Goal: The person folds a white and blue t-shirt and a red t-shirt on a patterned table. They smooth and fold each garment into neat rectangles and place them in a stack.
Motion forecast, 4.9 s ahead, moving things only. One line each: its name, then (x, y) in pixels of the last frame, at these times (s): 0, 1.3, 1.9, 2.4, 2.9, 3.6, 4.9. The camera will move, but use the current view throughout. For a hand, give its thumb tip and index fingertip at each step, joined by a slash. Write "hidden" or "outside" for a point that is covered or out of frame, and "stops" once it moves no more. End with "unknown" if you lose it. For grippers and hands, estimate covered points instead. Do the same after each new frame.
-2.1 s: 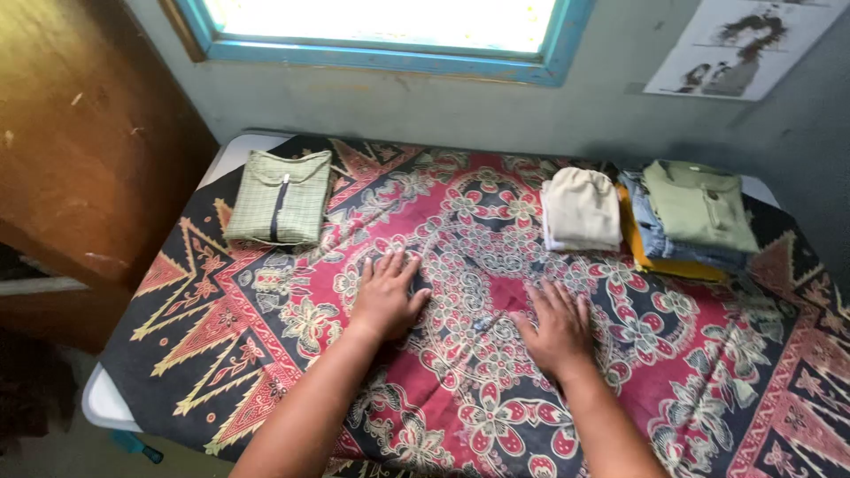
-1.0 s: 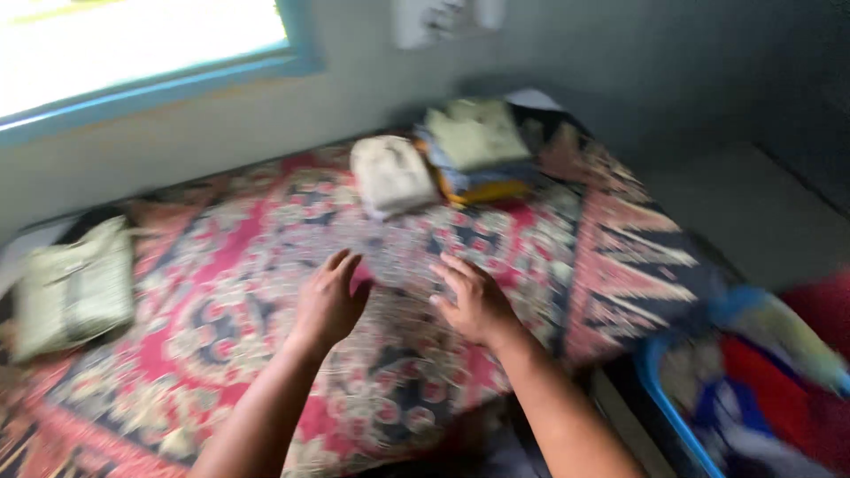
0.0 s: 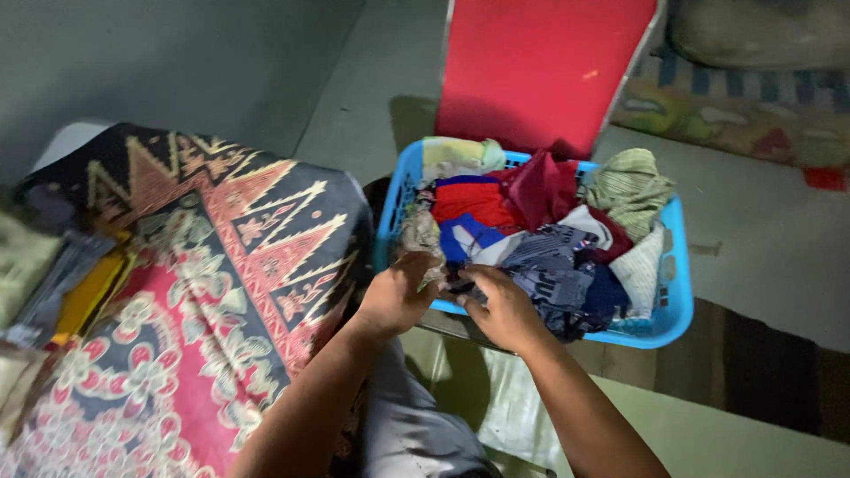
white and blue t-shirt: (474, 243) (473, 238) (494, 227) (499, 247) (355, 273) outside outside
left hand: (437, 284)/(440, 266) (451, 283)/(453, 247) (476, 198)/(485, 202) (401, 201)/(422, 202) (252, 378)/(266, 328) outside outside
right hand: (463, 298)/(457, 276) (481, 276)/(485, 263) (505, 227)/(517, 172) (470, 212)/(479, 212) (337, 241)/(356, 229) outside/(19, 424) outside

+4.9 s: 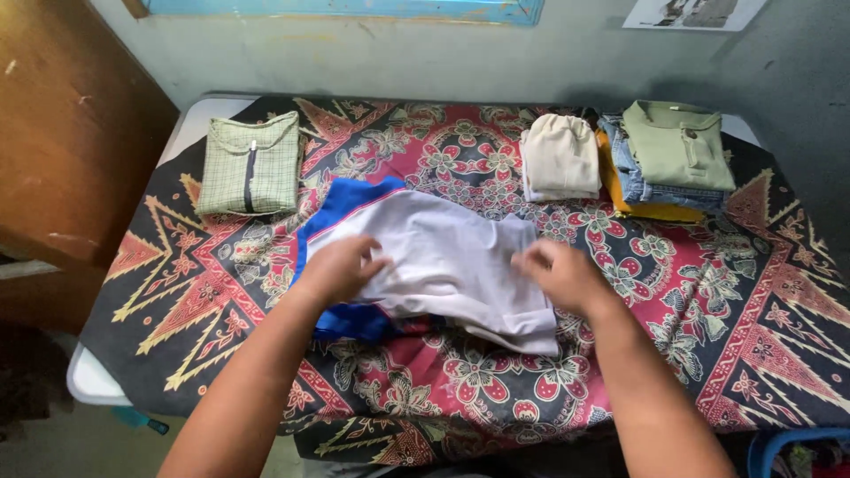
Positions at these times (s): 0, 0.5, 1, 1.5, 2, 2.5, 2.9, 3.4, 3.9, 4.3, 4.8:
white and blue t-shirt: (432, 266) (431, 267) (431, 244) (424, 259) (424, 286) (436, 292) (425, 286) stops
left hand: (384, 264)/(379, 250) (371, 199)/(356, 198) (328, 178)/(317, 158) (368, 340)/(368, 298) (351, 324)/(320, 342) (353, 193)/(333, 180) (319, 174)/(313, 171) (392, 259)/(378, 221) (405, 268)/(393, 226) (424, 311)/(414, 260) (412, 390)/(408, 323)
right hand: (517, 261)/(520, 263) (500, 237)/(510, 234) (529, 215)/(553, 164) (501, 340)/(498, 287) (534, 335)/(517, 352) (535, 213)/(550, 203) (525, 200)/(531, 191) (469, 253)/(485, 221) (460, 252)/(478, 222) (432, 302)/(446, 259) (420, 380)/(431, 325)

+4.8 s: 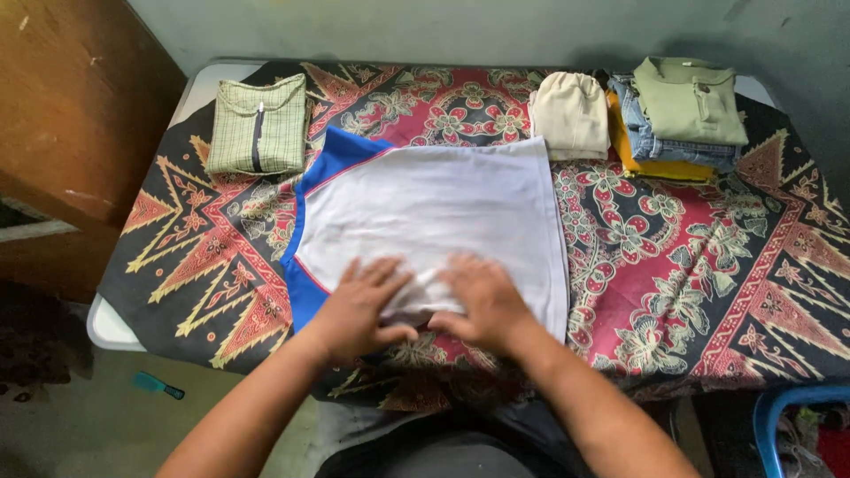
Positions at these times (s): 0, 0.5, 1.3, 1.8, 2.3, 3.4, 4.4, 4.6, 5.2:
left hand: (417, 337)/(413, 275) (398, 303)/(399, 289) (363, 344)/(372, 337) (369, 339)/(364, 340) (375, 345)/(349, 282) (437, 260)/(421, 221) (436, 211)/(429, 173) (417, 208)/(407, 173) (410, 186)/(400, 152)
right hand: (425, 328)/(436, 276) (453, 291)/(441, 273) (550, 326)/(543, 313) (511, 336)/(508, 316) (485, 331)/(509, 278) (438, 261)/(449, 226) (461, 209)/(471, 174) (462, 204)/(478, 174) (470, 184)/(490, 154)

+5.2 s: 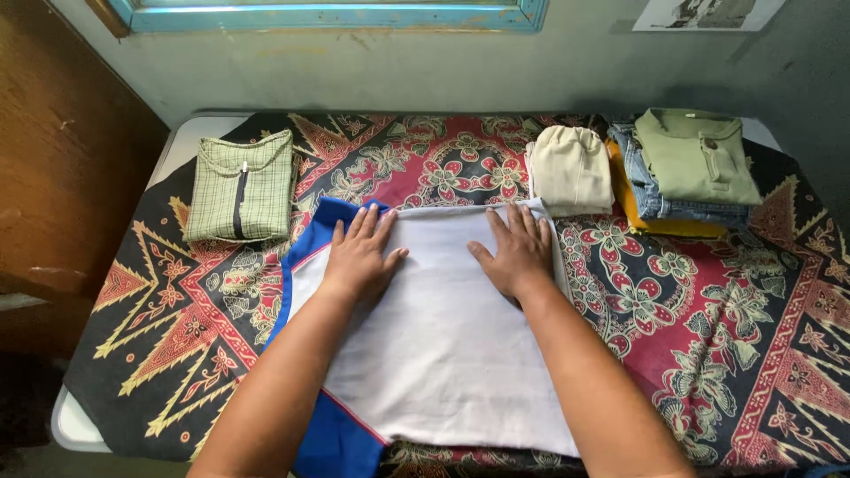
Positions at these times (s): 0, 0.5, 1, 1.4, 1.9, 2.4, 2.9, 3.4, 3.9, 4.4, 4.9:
white and blue t-shirt: (425, 323) (424, 321) (405, 324) (422, 321) stops
left hand: (406, 250)/(395, 212) (345, 203)/(325, 202) (337, 201)/(328, 207) (329, 202)/(318, 163) (388, 252)/(364, 209) (404, 275)/(389, 229) (401, 274)/(385, 231) (397, 290)/(386, 253) (383, 316)/(365, 272) (404, 382)/(389, 319) (406, 394)/(392, 329)
right hand: (470, 246)/(489, 211) (465, 234)/(489, 223) (375, 213)/(382, 204) (387, 191)/(396, 167) (456, 239)/(472, 208) (480, 251)/(505, 219) (480, 250)/(503, 220) (484, 276)/(498, 241) (490, 306)/(510, 266) (468, 363)/(481, 307) (468, 366)/(481, 310)

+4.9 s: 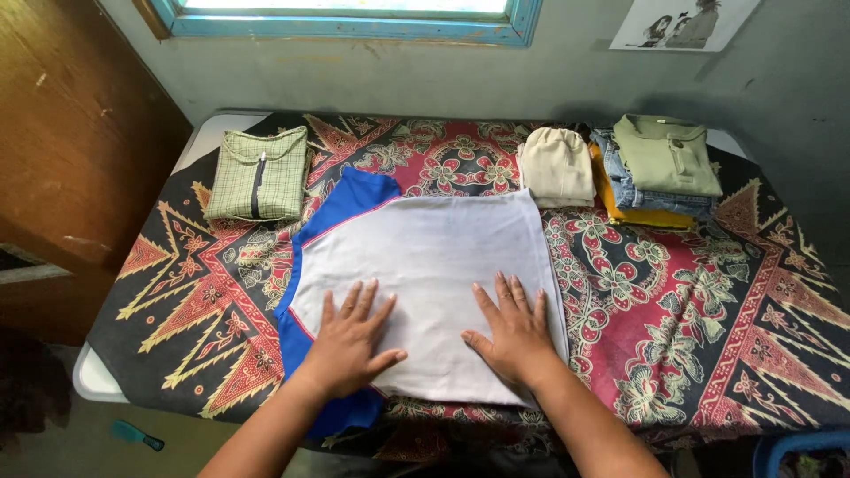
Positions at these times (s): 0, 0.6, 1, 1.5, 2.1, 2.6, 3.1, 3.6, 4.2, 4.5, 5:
white and blue t-shirt: (425, 295) (425, 295) (425, 295) (425, 295) (425, 295) (425, 295) (423, 291) (422, 287) (427, 268) (425, 262) (425, 261)
left hand: (406, 354)/(395, 296) (427, 366)/(418, 318) (422, 361)/(414, 318) (358, 354)/(344, 312) (289, 418)/(307, 393) (288, 418)/(309, 394) (286, 414)/(310, 395) (286, 372)/(301, 355) (313, 296)/(318, 297) (328, 283)/(316, 276) (320, 273)/(311, 267)
right hand: (463, 333)/(476, 285) (456, 360)/(471, 314) (509, 367)/(523, 320) (511, 365)/(524, 319) (559, 421)/(547, 396) (567, 404)/(556, 398) (566, 397)/(559, 385) (576, 379)/(562, 366) (561, 316)/(554, 306) (540, 294)/(547, 283) (543, 294)/(550, 289)

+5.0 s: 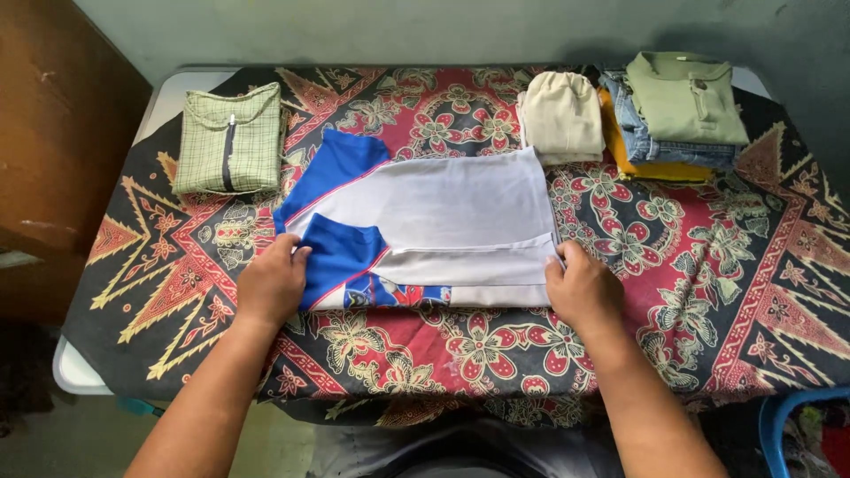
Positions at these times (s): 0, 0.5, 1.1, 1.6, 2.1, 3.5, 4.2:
left hand: (307, 250)/(298, 244) (370, 284)/(366, 243) (385, 288)/(372, 242) (392, 295)/(365, 234) (381, 278)/(358, 235) (281, 285)/(295, 279) (289, 261)/(296, 255)
right hand: (548, 263)/(556, 257) (543, 254)/(556, 249) (490, 276)/(509, 243) (484, 280)/(496, 221) (443, 288)/(445, 242) (390, 251)/(382, 250) (395, 265)/(385, 264)

